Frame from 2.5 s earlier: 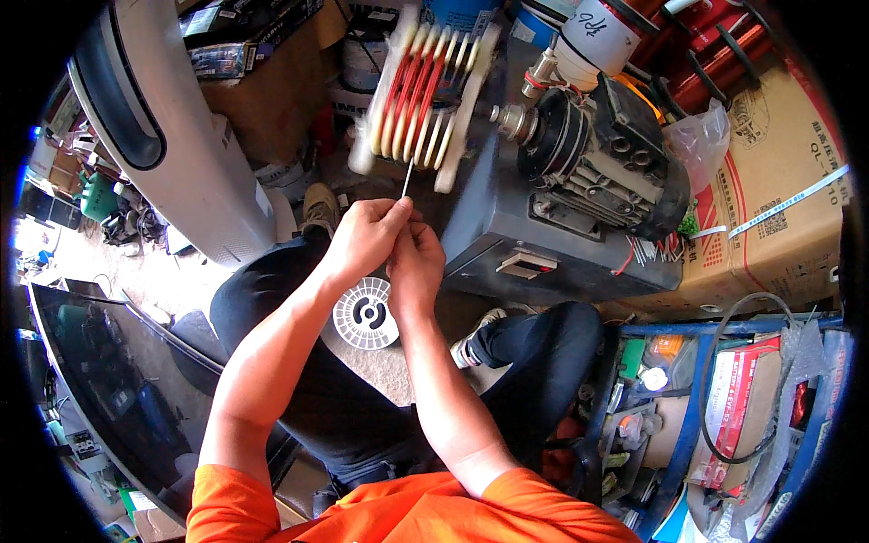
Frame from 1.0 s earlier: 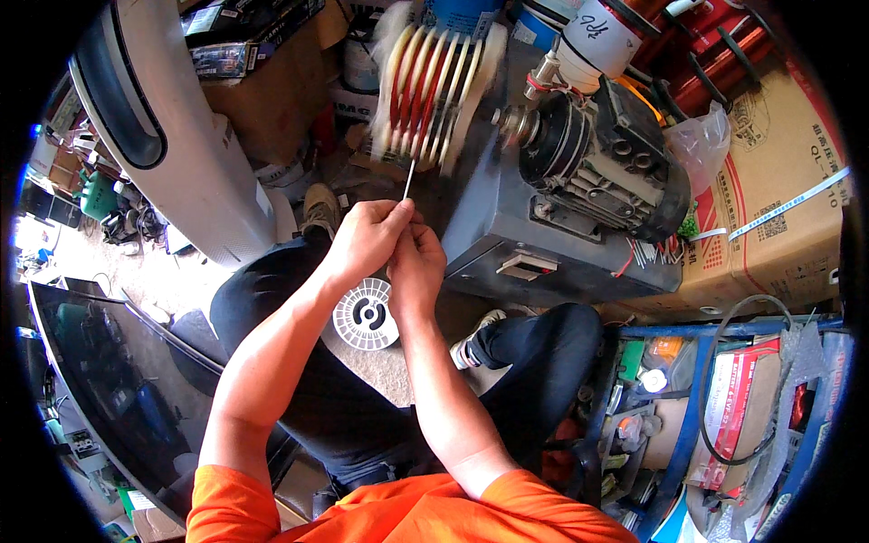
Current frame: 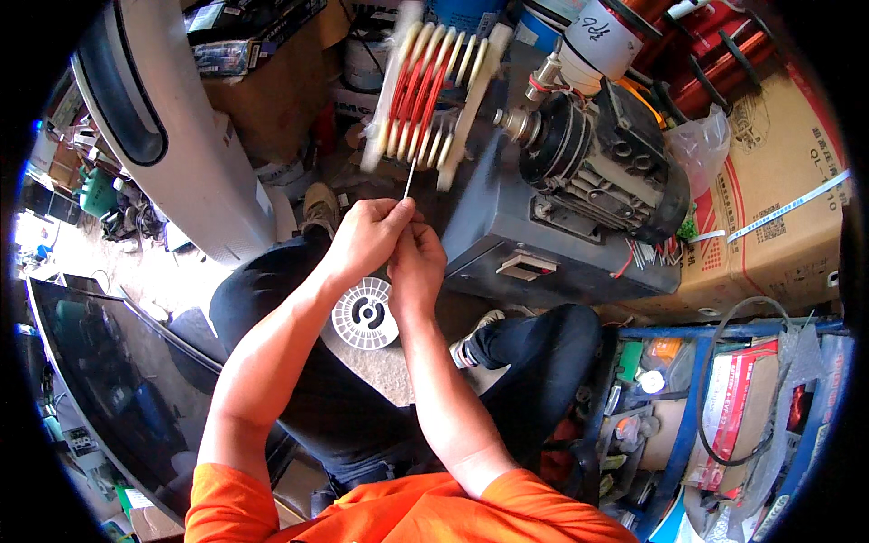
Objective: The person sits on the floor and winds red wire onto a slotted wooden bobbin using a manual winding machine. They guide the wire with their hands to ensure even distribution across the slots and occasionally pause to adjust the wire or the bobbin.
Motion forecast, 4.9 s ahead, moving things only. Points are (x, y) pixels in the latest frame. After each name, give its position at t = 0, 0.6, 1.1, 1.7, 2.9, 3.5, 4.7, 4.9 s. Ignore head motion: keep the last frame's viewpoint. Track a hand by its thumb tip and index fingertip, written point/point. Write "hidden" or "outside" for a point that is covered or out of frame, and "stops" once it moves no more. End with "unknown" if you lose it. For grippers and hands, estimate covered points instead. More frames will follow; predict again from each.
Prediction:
slotted bobbin with red wire coils: (432, 94) (432, 94) (432, 94) (432, 94) (443, 91) (437, 108) (410, 124) (412, 125)
thin white wire guide tube: (409, 181) (411, 179) (418, 177) (415, 185) hidden (405, 206) stops
small orange tray of wire ties: (645, 102) (645, 102) (645, 102) (645, 102) (645, 102) (682, 99) (370, 327) (373, 330)
left hand: (412, 201)/(410, 219) (413, 201)/(412, 220) (419, 201)/(423, 217) (414, 198)/(406, 202) (403, 87)/(409, 51) (441, 83)/(435, 45) stops
right hand: (407, 216)/(395, 229) (407, 215)/(397, 228) (412, 217)/(404, 231) (408, 230)/(402, 238) (707, 127)/(694, 127) (721, 134)/(720, 131) (373, 328)/(375, 325) (373, 331)/(377, 328)

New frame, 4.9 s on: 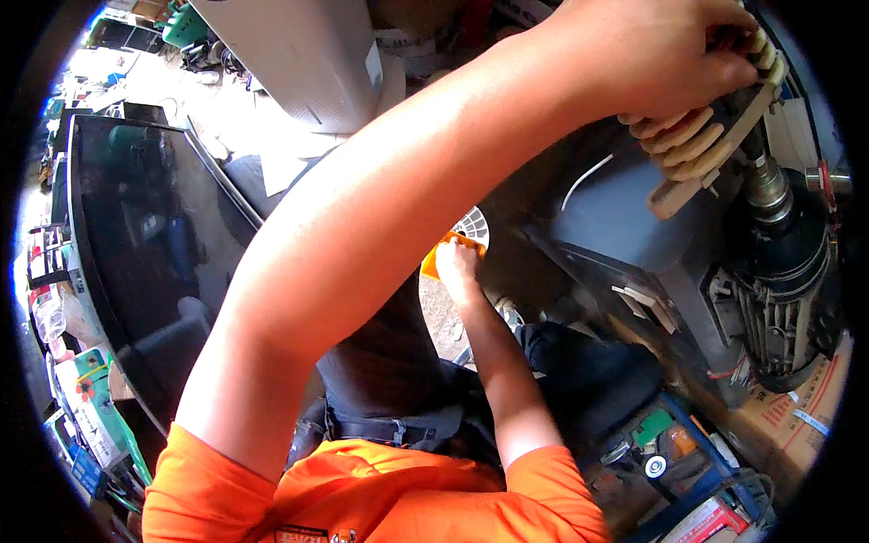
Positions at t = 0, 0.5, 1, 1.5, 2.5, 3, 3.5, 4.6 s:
slotted bobbin with red wire coils: (695, 98) (698, 93) (698, 84) (706, 89) (695, 71) (692, 71) (700, 72) (697, 78)
left hand: (728, 66)/(738, 9) (736, 66)/(746, 21) (727, 51)/(727, 12) (739, 76)/(743, 27) (707, 83)/(713, 59) (715, 81)/(703, 61) (714, 72)/(709, 18) (706, 58)/(718, 35)
right hand: (443, 252)/(447, 250) (449, 245)/(451, 247) (457, 254)/(462, 256) (486, 267)/(490, 262) (733, 119)/(727, 114) (731, 131)/(740, 136) (726, 125)/(716, 134) (713, 86)/(706, 85)

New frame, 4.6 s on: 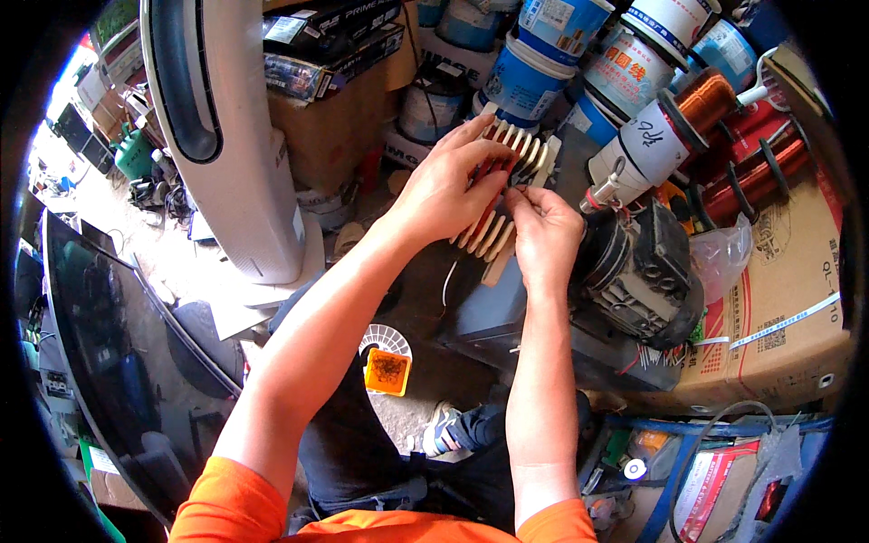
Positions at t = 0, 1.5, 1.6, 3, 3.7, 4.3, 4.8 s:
left hand: (498, 177)/(505, 155) (488, 163)/(485, 154) (486, 162)/(483, 154) (477, 141)/(477, 156) (482, 143)/(478, 154) (483, 143)/(478, 157) (478, 139)/(469, 157)
right hand: (512, 189)/(512, 189) (534, 187)/(538, 187) (535, 193)/(539, 194) (554, 179)/(525, 157) (543, 175)/(523, 161) (534, 192)/(524, 158) (523, 169)/(540, 171)

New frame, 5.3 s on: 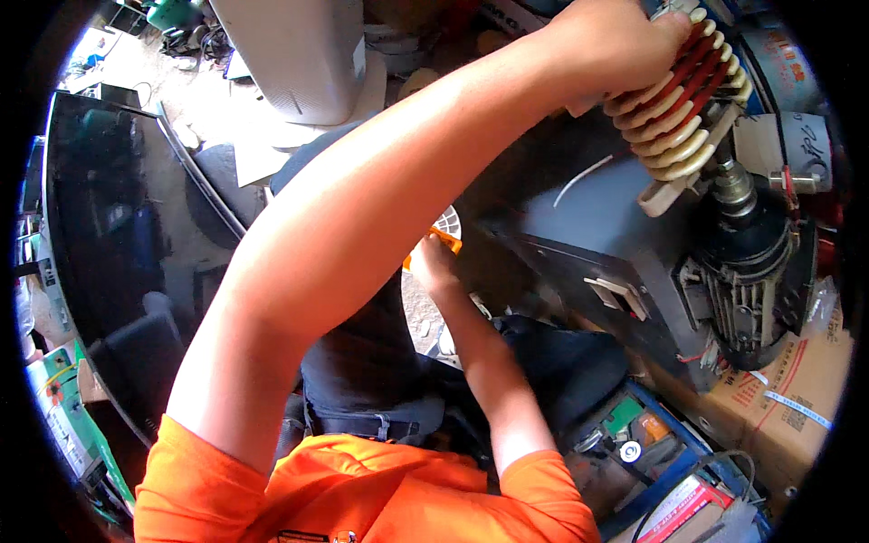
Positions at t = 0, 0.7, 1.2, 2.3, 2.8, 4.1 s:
slotted bobbin with red wire coils: (676, 102) (676, 100) (676, 91) (691, 90) (684, 90) (682, 89)
left hand: (682, 13)/(642, 42) (684, 10)/(633, 34) (685, 24)/(648, 4) (694, 81)/(684, 67) (661, 49)/(669, 26) (667, 53)/(668, 27)
right hand: (417, 246)/(420, 244) (431, 246)/(436, 249) (562, 266)/(559, 259) (735, 140)/(741, 145) (731, 111)/(726, 114) (714, 113)/(718, 105)

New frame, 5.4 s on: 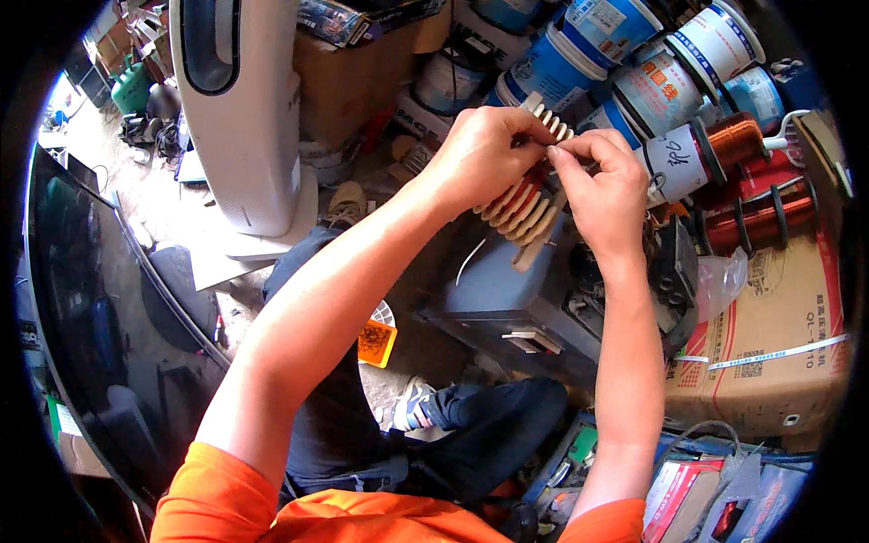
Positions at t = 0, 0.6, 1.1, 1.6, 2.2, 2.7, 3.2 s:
left hand: (544, 151)/(544, 136) (531, 143)/(525, 132) (542, 136)/(550, 102) (519, 122)/(510, 121) (525, 126)/(511, 124) stops
right hand: (561, 150)/(569, 150) (570, 170)/(575, 169) (547, 174)/(554, 161) (552, 174)/(556, 161) (570, 167)/(534, 140) (560, 161)/(571, 179) (562, 162)/(579, 182)

